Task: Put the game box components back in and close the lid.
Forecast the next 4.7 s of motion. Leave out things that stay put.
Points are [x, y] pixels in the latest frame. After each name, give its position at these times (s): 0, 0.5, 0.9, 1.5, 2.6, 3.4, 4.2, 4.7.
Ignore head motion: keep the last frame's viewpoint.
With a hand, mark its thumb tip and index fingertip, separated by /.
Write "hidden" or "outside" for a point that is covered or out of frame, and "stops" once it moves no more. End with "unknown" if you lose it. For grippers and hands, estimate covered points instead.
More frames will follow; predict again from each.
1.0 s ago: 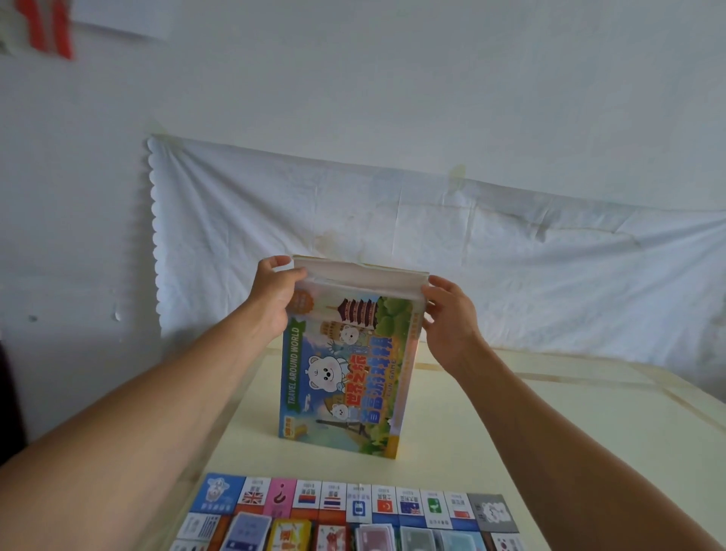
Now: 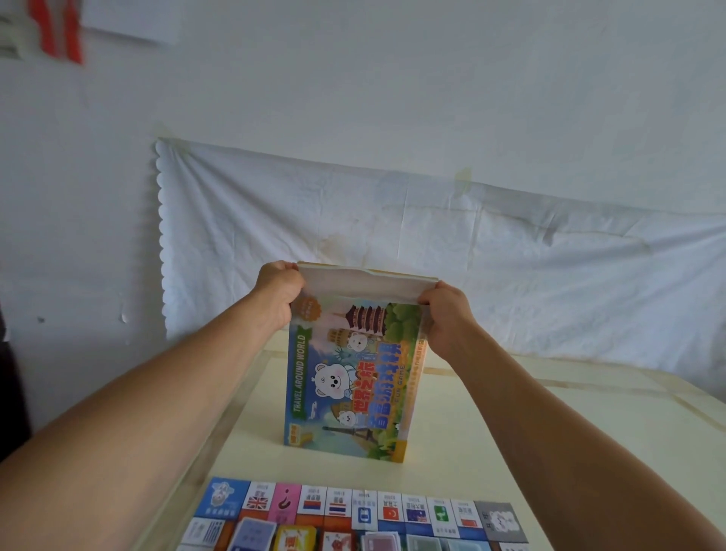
colorful board game box: [354, 370] [354, 369] [354, 368] [354, 371] [370, 355] [372, 406] [374, 410] [376, 413]
left hand: [297, 288]/[308, 272] [318, 270]/[321, 271] [316, 279]/[323, 274] [319, 292]/[322, 284] [300, 380]/[299, 364] [308, 420]/[306, 414] [310, 423]/[305, 413] [270, 446]/[266, 432]
right hand: [423, 306]/[410, 290] [415, 295]/[410, 276] [411, 291]/[406, 287] [414, 307]/[406, 297] [451, 394]/[451, 380] [447, 440]/[446, 432] [453, 446]/[449, 440] [496, 479]/[489, 477]

